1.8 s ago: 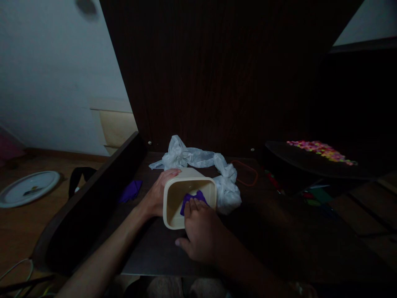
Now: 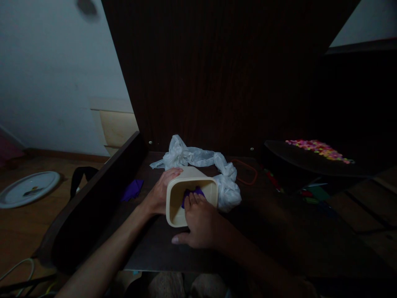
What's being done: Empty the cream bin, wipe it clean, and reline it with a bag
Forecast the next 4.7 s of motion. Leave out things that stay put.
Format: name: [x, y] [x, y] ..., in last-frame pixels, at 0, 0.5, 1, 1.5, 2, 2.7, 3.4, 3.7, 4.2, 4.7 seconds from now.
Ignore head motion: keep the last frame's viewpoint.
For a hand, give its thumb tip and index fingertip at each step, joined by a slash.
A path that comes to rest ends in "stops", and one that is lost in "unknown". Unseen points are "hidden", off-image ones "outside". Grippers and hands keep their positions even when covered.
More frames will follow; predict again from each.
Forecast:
cream plastic bin: [191, 196] [190, 195] [187, 194] [183, 192] [187, 177] [182, 181] [183, 188] [186, 191] stops
purple wiping cloth: [193, 195] [186, 190] [178, 207] [186, 203] [177, 192] [165, 192] [189, 196] [185, 192] hidden hidden
left hand: [183, 208]/[180, 176] [183, 205]/[180, 176] [180, 205]/[175, 173] [176, 203]/[170, 167] [180, 199]/[170, 166] [175, 190]/[166, 164] [181, 206]/[169, 167] [182, 211]/[172, 170] [182, 212]/[177, 176] [183, 213]/[175, 173]
right hand: [170, 242]/[185, 197] [161, 239]/[168, 196] [174, 248]/[165, 214] [184, 219]/[177, 206] [176, 199]/[171, 185] [158, 200]/[160, 189] [166, 234]/[184, 205] [162, 230]/[182, 205] [167, 237]/[175, 199] [162, 237]/[162, 205]

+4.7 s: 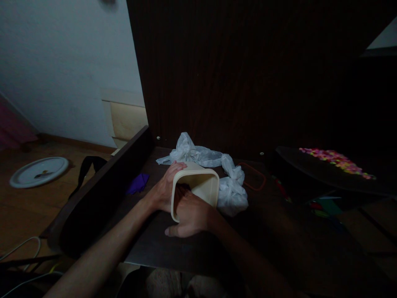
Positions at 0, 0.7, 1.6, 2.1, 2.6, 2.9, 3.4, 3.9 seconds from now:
purple wiping cloth: hidden [189, 206] [190, 188] [188, 192] [186, 209] [195, 205] [194, 190] [188, 187]
right hand: [164, 233]/[166, 202] [177, 273]/[179, 210] [162, 234]/[178, 189] [163, 238]/[171, 196] [171, 282]/[175, 214] [179, 267]/[187, 209] [167, 247]/[182, 191] [165, 239]/[176, 191]

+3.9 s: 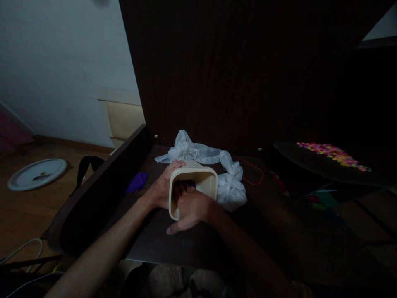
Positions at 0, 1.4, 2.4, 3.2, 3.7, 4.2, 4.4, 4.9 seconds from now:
cream plastic bin: [192, 190] [192, 190] [191, 190] [194, 192] [192, 189] [191, 188] [190, 187] [196, 173]
purple wiping cloth: [187, 185] [192, 194] [186, 190] [193, 196] [191, 185] [182, 198] [191, 201] [188, 190]
left hand: [185, 211]/[183, 168] [184, 208]/[181, 167] [185, 205]/[180, 166] [185, 213]/[182, 170] [185, 211]/[181, 169] [184, 209]/[181, 167] [184, 207]/[179, 165] [183, 190]/[179, 159]
right hand: [166, 236]/[175, 189] [178, 259]/[184, 196] [164, 244]/[171, 197] [171, 260]/[185, 197] [163, 235]/[174, 192] [172, 238]/[172, 203] [187, 217]/[181, 203] [191, 201]/[183, 189]

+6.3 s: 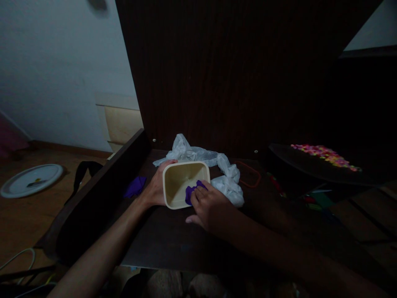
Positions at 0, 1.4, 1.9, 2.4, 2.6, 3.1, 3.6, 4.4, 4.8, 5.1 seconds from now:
cream plastic bin: [186, 185] [188, 185] [191, 188] [192, 190] [193, 190] [191, 190] stops
purple wiping cloth: [194, 191] [180, 196] [183, 186] [188, 185] [190, 191] [195, 197] [188, 187] [182, 201] [193, 198] [188, 190]
left hand: [181, 200]/[174, 164] [182, 198]/[175, 166] [185, 206]/[179, 168] [186, 206]/[182, 171] [186, 207]/[181, 171] [185, 209]/[179, 169] stops
right hand: [187, 224]/[191, 196] [168, 246]/[169, 202] [160, 230]/[167, 199] [166, 232]/[180, 190] [175, 239]/[187, 193] [178, 254]/[190, 200] [161, 231]/[178, 188] [173, 271]/[172, 204] [180, 262]/[185, 201] [170, 242]/[183, 191]

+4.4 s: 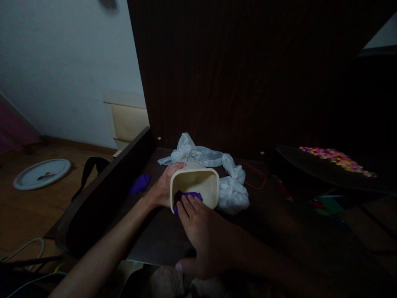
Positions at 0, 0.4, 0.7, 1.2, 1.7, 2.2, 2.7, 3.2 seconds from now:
purple wiping cloth: [186, 199] [197, 198] [193, 190] [189, 186] [191, 201] [196, 196] [192, 187] [188, 192]
right hand: [177, 269]/[176, 203] [184, 261]/[190, 200] [174, 240]/[187, 190] [168, 228]/[177, 189] [183, 271]/[182, 203] [185, 253]/[189, 196] [168, 230]/[181, 188] [170, 242]/[174, 197]

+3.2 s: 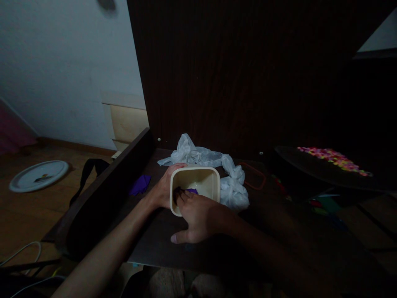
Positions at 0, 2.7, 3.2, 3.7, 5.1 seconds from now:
purple wiping cloth: [189, 193] [187, 176] [188, 178] [186, 173] [181, 177]
right hand: [171, 243]/[174, 198] [179, 198]/[180, 199] [183, 189]/[186, 190] [181, 191]/[180, 187] [181, 192]/[181, 194]

